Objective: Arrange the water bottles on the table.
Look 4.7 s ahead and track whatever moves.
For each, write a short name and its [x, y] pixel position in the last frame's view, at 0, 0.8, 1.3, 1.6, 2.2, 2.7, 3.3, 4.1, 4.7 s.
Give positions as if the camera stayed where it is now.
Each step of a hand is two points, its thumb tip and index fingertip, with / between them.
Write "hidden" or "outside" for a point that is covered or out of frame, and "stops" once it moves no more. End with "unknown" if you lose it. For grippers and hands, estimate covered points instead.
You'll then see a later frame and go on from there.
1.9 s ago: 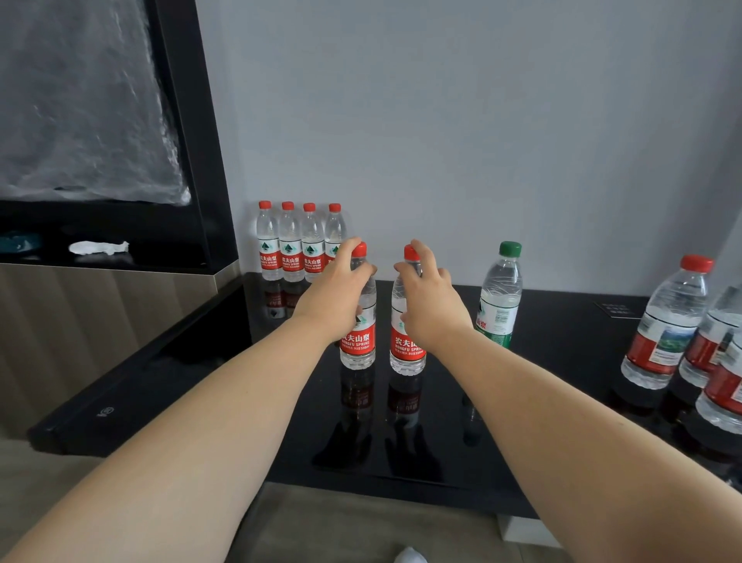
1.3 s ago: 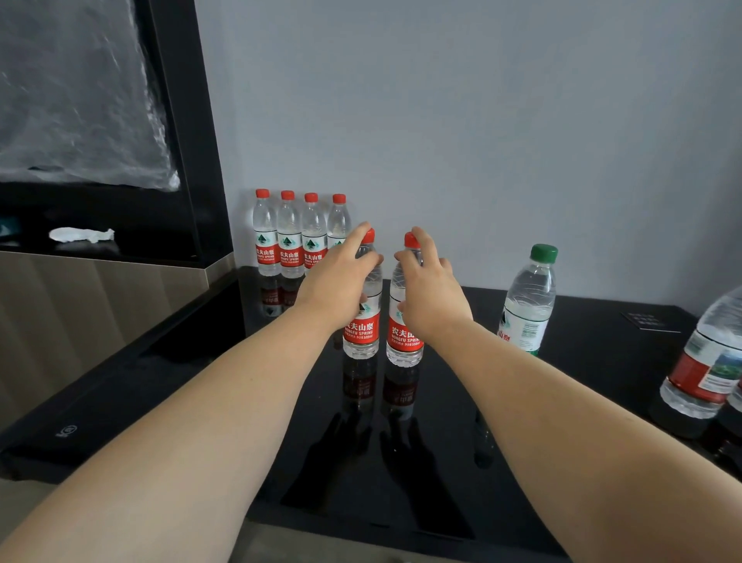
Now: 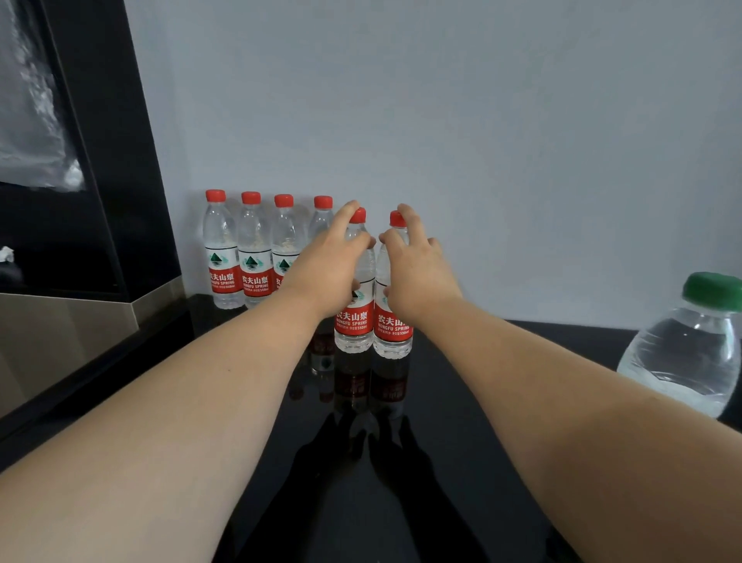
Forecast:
red-capped water bottle: [356, 284] [355, 268] [356, 264] stops
red-capped water bottle: [393, 288] [388, 271] [387, 266] [388, 264] [395, 263] stops
left hand: [351, 279]/[370, 232] [350, 261]/[367, 224] [350, 258]/[365, 226] [349, 257]/[365, 227] [350, 245]/[358, 192] [388, 205]/[425, 157] outside outside outside
right hand: [397, 283]/[386, 233] [391, 267]/[382, 224] [388, 263]/[383, 222] [388, 260]/[383, 222] [387, 250]/[394, 203] [527, 197]/[499, 145] outside outside outside

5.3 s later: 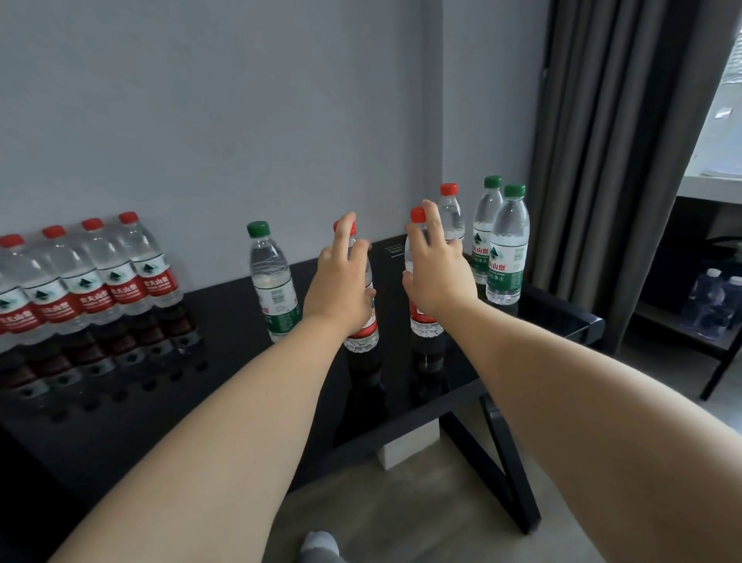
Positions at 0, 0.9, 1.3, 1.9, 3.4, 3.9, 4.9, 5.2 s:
red-capped water bottle: [356, 289] [205, 339] [180, 344] [151, 350] [146, 354] [147, 356] [149, 352] [151, 345]
red-capped water bottle: [423, 275] [276, 322] [241, 330] [229, 336] [212, 340] [206, 347] [208, 339] [201, 333]
left hand: [371, 289]/[366, 251] [222, 344]/[210, 293] [199, 347]/[179, 299] [153, 361]/[144, 293] [137, 360]/[130, 299] [163, 349]/[134, 321] [142, 357]/[133, 301] [144, 348]/[132, 287]
right hand: [412, 273]/[412, 229] [276, 311]/[268, 259] [238, 319]/[230, 268] [233, 335]/[210, 272] [219, 336]/[184, 285] [195, 331]/[194, 282] [229, 330]/[190, 285] [223, 324]/[186, 281]

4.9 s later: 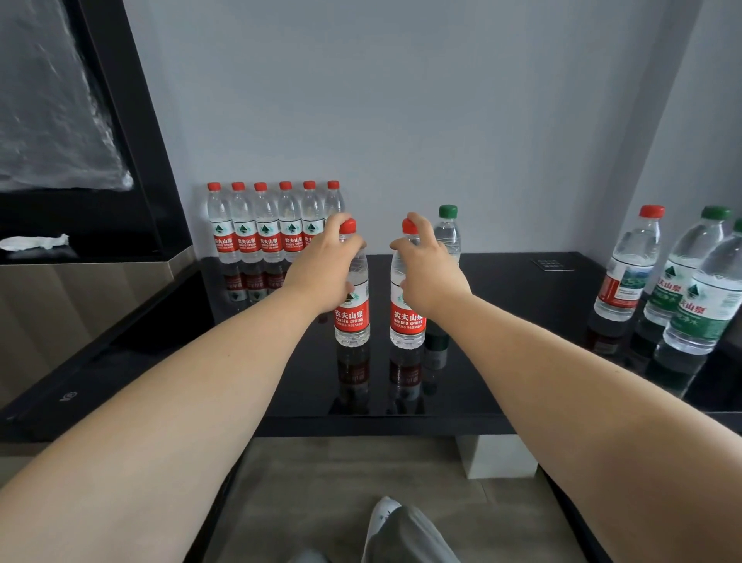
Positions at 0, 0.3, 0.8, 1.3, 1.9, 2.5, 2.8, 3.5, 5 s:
red-capped water bottle: [352, 286] [352, 281] [352, 267] [354, 253] [353, 238] [355, 227] [357, 224] [355, 220] hidden
red-capped water bottle: [407, 287] [401, 282] [392, 271] [384, 259] [380, 244] [379, 232] [379, 227] [379, 222] [391, 212]
left hand: [349, 287]/[355, 244] [348, 282]/[355, 234] [345, 266]/[354, 237] [349, 252]/[359, 224] [352, 240]/[359, 213] [357, 228]/[359, 204] [359, 226]/[360, 201] [359, 220]/[362, 195] [401, 184]/[400, 165]
right hand: [413, 287]/[394, 243] [407, 281]/[390, 239] [396, 267]/[383, 227] [388, 253]/[376, 219] [384, 240]/[373, 211] [383, 226]/[373, 202] [382, 222]/[373, 199] [381, 219]/[372, 194] [470, 178]/[459, 165]

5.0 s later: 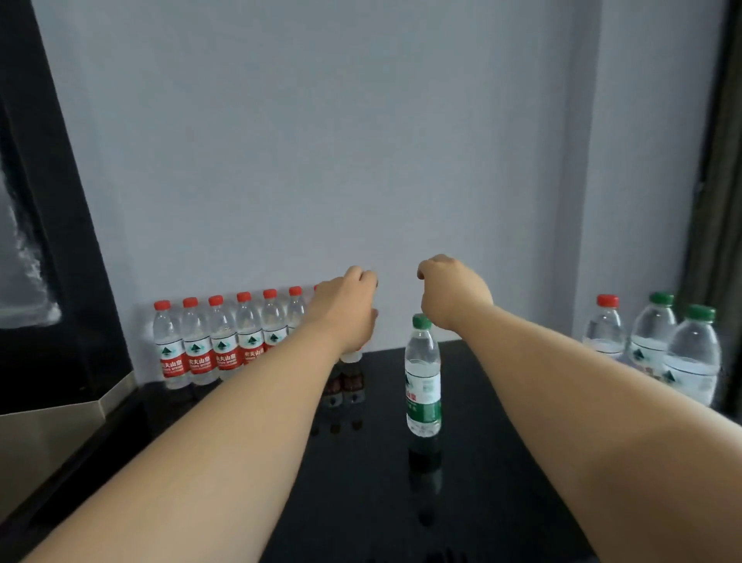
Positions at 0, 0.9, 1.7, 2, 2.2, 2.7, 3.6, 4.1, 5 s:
red-capped water bottle: [605, 329] [605, 329] [569, 358] [518, 371] [472, 384] [400, 397] [409, 392] [416, 383] [414, 374]
green-capped water bottle: [423, 376] [423, 376] [423, 376] [423, 376] [423, 376] [423, 376] [445, 368] [454, 364] [453, 364]
left hand: [373, 305]/[369, 284] [446, 358]/[432, 324] [464, 346]/[452, 310] [425, 348]/[411, 315] [398, 361]/[384, 327] [361, 375]/[348, 340] [405, 356]/[403, 326] [434, 353]/[413, 339] [404, 374]/[409, 334]
right hand: [441, 292]/[427, 278] [582, 351]/[581, 306] [561, 356]/[552, 316] [499, 359]/[496, 319] [450, 370]/[448, 328] [384, 385]/[379, 344] [435, 362]/[432, 321] [464, 361]/[440, 327] [456, 365]/[439, 323]

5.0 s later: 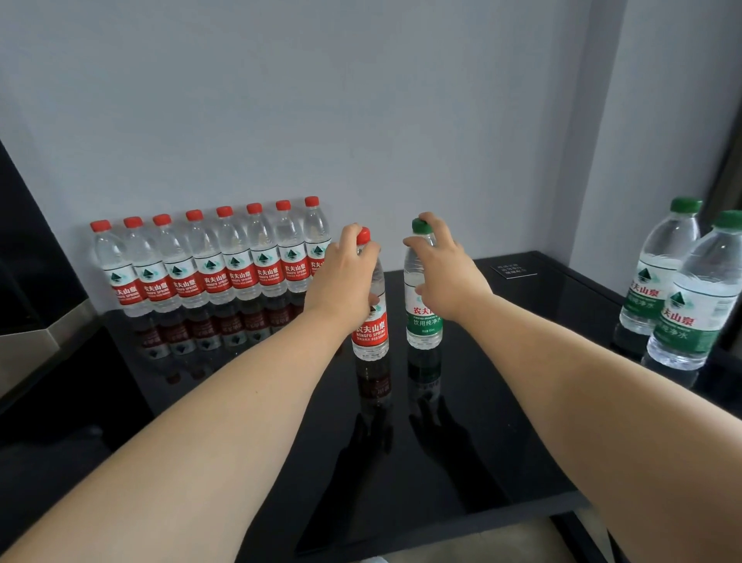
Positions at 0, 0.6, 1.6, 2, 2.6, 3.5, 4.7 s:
red-capped water bottle: [369, 297] [363, 268] [351, 243] [347, 241] stops
green-capped water bottle: [422, 287] [395, 264] [375, 240] [369, 238] [370, 229] stops
left hand: [365, 299]/[371, 252] [361, 269]/[365, 231] [354, 242]/[350, 211] [348, 241]/[346, 211] [350, 238]/[345, 198] [467, 266]/[463, 238] [739, 291]/outside
right hand: [427, 288]/[409, 240] [400, 264]/[383, 222] [377, 239]/[362, 207] [372, 236]/[357, 208] [369, 236]/[354, 201] [540, 261]/[526, 225] outside

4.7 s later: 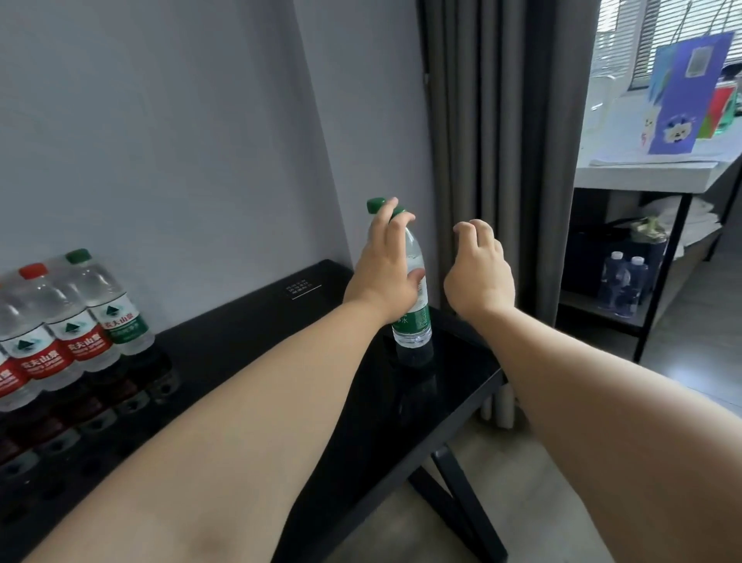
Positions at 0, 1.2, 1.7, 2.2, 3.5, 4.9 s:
green-capped water bottle: [408, 282] [218, 332] [86, 395] [55, 411] [108, 349] [143, 291]
green-capped water bottle: [378, 221] [328, 286] [165, 366] [151, 371] [155, 330] [169, 282]
left hand: [420, 274]/[412, 222] [231, 315]/[213, 287] [106, 376]/[83, 343] [62, 406]/[61, 346] [110, 348]/[100, 296] [146, 291]/[135, 253]
right hand: [465, 269]/[461, 233] [330, 283]/[313, 240] [160, 352]/[137, 298] [154, 358]/[126, 318] [182, 323]/[145, 281] [183, 278]/[155, 248]

